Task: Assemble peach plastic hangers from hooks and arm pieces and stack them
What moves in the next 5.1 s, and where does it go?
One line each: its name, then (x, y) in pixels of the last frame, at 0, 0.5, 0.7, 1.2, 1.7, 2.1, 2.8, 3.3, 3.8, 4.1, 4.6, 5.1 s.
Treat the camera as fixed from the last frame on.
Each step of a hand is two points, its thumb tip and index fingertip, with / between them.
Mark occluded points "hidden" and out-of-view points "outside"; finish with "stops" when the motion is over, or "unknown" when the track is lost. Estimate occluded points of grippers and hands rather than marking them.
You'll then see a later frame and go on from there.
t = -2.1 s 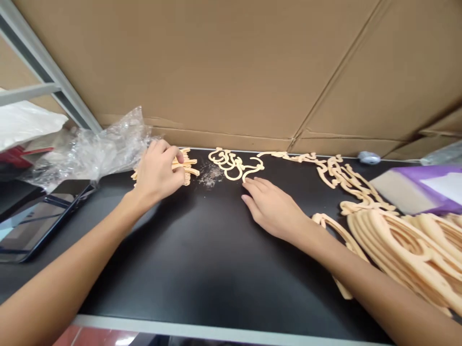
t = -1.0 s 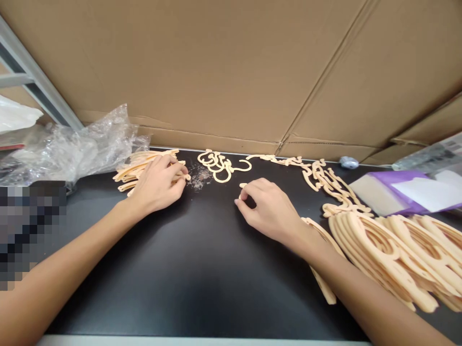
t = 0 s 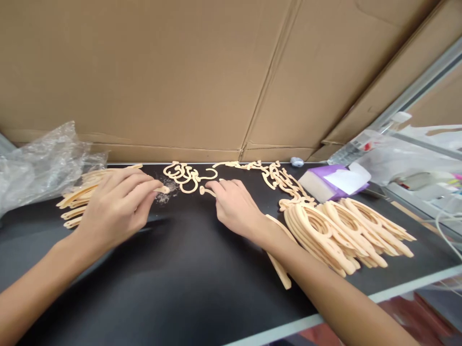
peach plastic hanger hook: (210, 190) (214, 194) (214, 199) (210, 203) (207, 213) (207, 215) (203, 217) (201, 218) (200, 217) (199, 216) (199, 215) (195, 206)
peach plastic hanger arm: (141, 187) (172, 217) (170, 214) (166, 218) (168, 222) (166, 222) (168, 223) (168, 222) (164, 222) (163, 223) (162, 226) (165, 226)
left hand: (155, 195)/(165, 190) (183, 221)/(189, 216) (180, 217)/(186, 213) (176, 217)/(188, 212) (186, 223)/(186, 224) (185, 228)/(186, 235) (184, 229)/(187, 235) (186, 227)/(190, 231) (186, 227)/(188, 235) (185, 226)/(183, 237) (184, 227)/(194, 230) (186, 227)/(194, 230)
right hand: (223, 198)/(207, 191) (219, 192)/(208, 195) (217, 189)/(203, 187) (212, 198)/(200, 201) (205, 215)/(200, 216) (206, 217)/(199, 218) (202, 222)/(188, 217) (203, 221)/(185, 220) (203, 220)/(188, 226) (204, 222)/(188, 228) (204, 220)/(190, 217) (213, 198)/(204, 200)

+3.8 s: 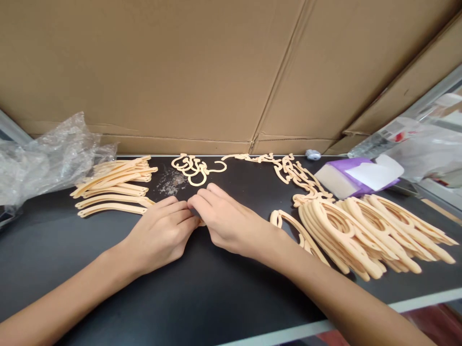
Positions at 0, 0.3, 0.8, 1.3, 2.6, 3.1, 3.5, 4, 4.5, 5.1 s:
peach plastic hanger hook: (208, 210) (208, 209) (207, 207) (204, 198) (214, 206) (211, 207) (211, 207) (211, 207) (195, 199) (189, 192)
peach plastic hanger arm: (172, 214) (171, 215) (169, 218) (173, 218) (188, 238) (188, 238) (188, 238) (188, 238) (188, 233) (169, 217)
peach plastic hanger arm: hidden hidden hidden hidden hidden (152, 181) (181, 199) (216, 182) (241, 156) (235, 175)
right hand: (211, 213)/(196, 219) (212, 215)/(196, 220) (213, 213)/(198, 210) (222, 191)/(212, 193) (226, 194)/(217, 198) (218, 191)/(207, 188) (212, 190)/(204, 194) (211, 190)/(224, 203) (234, 163)/(242, 182) (222, 195)/(217, 196)

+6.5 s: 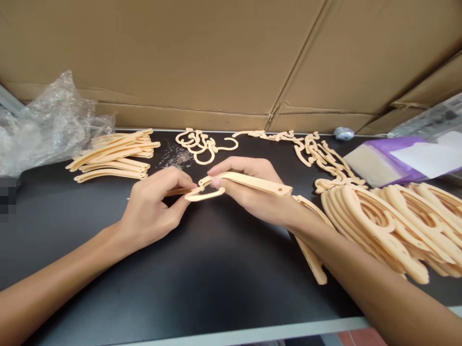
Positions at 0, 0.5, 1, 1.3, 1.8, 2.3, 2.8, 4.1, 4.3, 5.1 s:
peach plastic hanger hook: (201, 197) (178, 215) (175, 212) (177, 214) (175, 211) (174, 208) (180, 211) (188, 174) (184, 163) (199, 162)
peach plastic hanger arm: (172, 193) (165, 194) (159, 195) (159, 195) (155, 197) (154, 197) (153, 204) (159, 196) (161, 195) (173, 198)
peach plastic hanger arm: (249, 182) (249, 185) (244, 193) (241, 197) (238, 202) (237, 202) (224, 206) (211, 173) (222, 188) (235, 195)
left hand: (197, 191)/(195, 194) (197, 190)/(192, 196) (194, 189)/(188, 196) (192, 190)/(190, 197) (188, 191)/(190, 199) (188, 191)/(190, 201) (186, 194)/(190, 203) (189, 183)/(188, 189) (191, 183)/(193, 186) (190, 191)/(194, 194)
right hand: (214, 181)/(207, 179) (214, 181)/(204, 184) (211, 184)/(200, 188) (210, 188)/(198, 191) (210, 192)/(198, 194) (209, 192)/(198, 192) (208, 191)/(199, 196) (236, 156)/(238, 142) (208, 192)/(203, 186) (216, 185)/(210, 187)

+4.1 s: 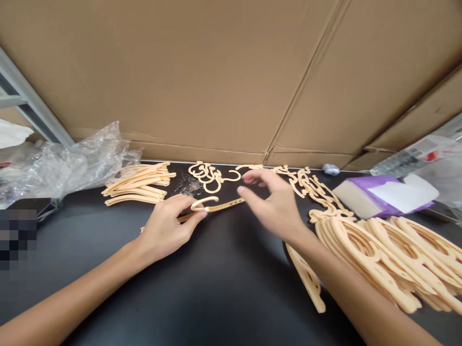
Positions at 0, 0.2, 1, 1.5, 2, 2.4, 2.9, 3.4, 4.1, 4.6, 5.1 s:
peach plastic hanger hook: (202, 202) (200, 193) (211, 193) (210, 200) (209, 205) (209, 205) (209, 202) (202, 202) (194, 196) stops
peach plastic hanger arm: (177, 220) (180, 219) (188, 222) (188, 232) (185, 243) (185, 243) (190, 233) (182, 234) hidden hidden hidden
peach plastic hanger arm: (226, 205) (233, 216) (243, 222) (236, 229) (239, 238) (239, 238) (247, 236) (237, 240) (231, 229) (236, 226) (236, 226)
small curved peach hanger clip: hidden hidden hidden hidden hidden hidden hidden (286, 188) (259, 198) (259, 208) (258, 196)
left hand: (203, 210)/(202, 215) (206, 210)/(207, 213) (204, 217)/(207, 220) (206, 227)/(205, 235) (157, 199)/(163, 201) (162, 200)/(163, 204) (217, 241)/(221, 236) (207, 233)/(211, 237) (203, 224)/(208, 228) (204, 227)/(206, 226) (195, 220)/(205, 224)
right hand: (242, 189)/(243, 180) (218, 218)/(214, 213) (225, 213)/(219, 214) (228, 223)/(222, 226) (229, 217)/(227, 220) (249, 203)/(247, 212) (285, 180)/(280, 178) (287, 193)/(280, 189) (269, 199)/(256, 197) (256, 203)/(253, 202) (262, 199)/(259, 202)

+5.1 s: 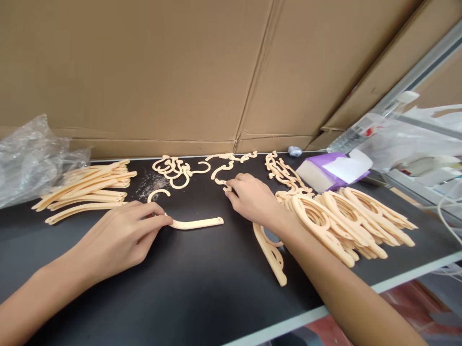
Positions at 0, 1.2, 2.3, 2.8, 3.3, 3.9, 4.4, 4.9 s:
peach plastic hanger hook: (156, 194) (156, 195) (151, 197) (122, 210) (106, 225) (108, 215) (111, 214) (111, 208)
peach plastic hanger arm: hidden hidden (131, 234) (89, 254) (87, 242) (94, 237) (92, 239) (86, 252)
peach plastic hanger arm: (196, 224) (195, 226) (185, 225) (174, 228) (170, 227) (177, 224) (174, 225) (171, 226)
small curved peach hanger clip: (227, 186) (224, 196) (214, 214) (211, 215) (211, 210) (215, 217) (212, 219) (211, 217)
left hand: (157, 224)/(170, 225) (157, 223)/(170, 226) (158, 222)/(168, 224) (194, 225)/(190, 229) (181, 222)/(182, 228) (188, 221)/(183, 228) (188, 221)/(184, 228) (188, 221)/(181, 232)
right hand: (229, 190)/(228, 192) (230, 190)/(218, 194) (212, 222)/(222, 224) (211, 218)/(220, 223) (211, 208)/(215, 219) (214, 214)/(218, 226) (213, 215)/(214, 226) (220, 216)/(218, 227)

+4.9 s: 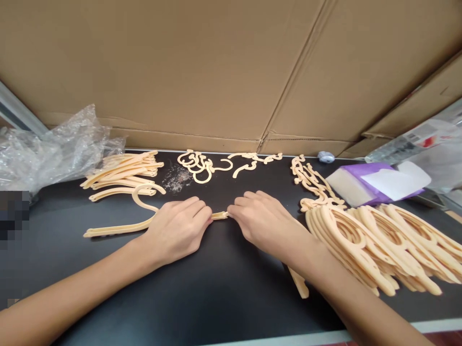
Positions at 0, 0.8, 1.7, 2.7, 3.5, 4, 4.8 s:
peach plastic hanger hook: (143, 193) (158, 194) (194, 122) (188, 164) (192, 170) (182, 174) (191, 180)
peach plastic hanger arm: (121, 229) (128, 225) (162, 164) (165, 191) (162, 194) (155, 212) (158, 215)
peach plastic hanger arm: (199, 218) (206, 212) (226, 173) (221, 191) (222, 192) (219, 199) (226, 215)
small curved peach hanger clip: (232, 214) (240, 205) (263, 186) (263, 196) (260, 195) (259, 196) (264, 213)
small curved peach hanger clip: hidden hidden hidden hidden hidden (279, 174) (256, 187)
left hand: (211, 215)/(202, 224) (203, 217)/(211, 216) (173, 170)/(164, 155) (183, 191)/(187, 184) (201, 204)/(207, 191) (194, 201)/(204, 199) (199, 210)/(207, 212)
right hand: (241, 215)/(238, 225) (239, 203)/(240, 214) (253, 182)/(250, 193) (277, 184)/(278, 180) (272, 181)/(269, 182) (279, 186)/(266, 185) (277, 191)/(261, 183)

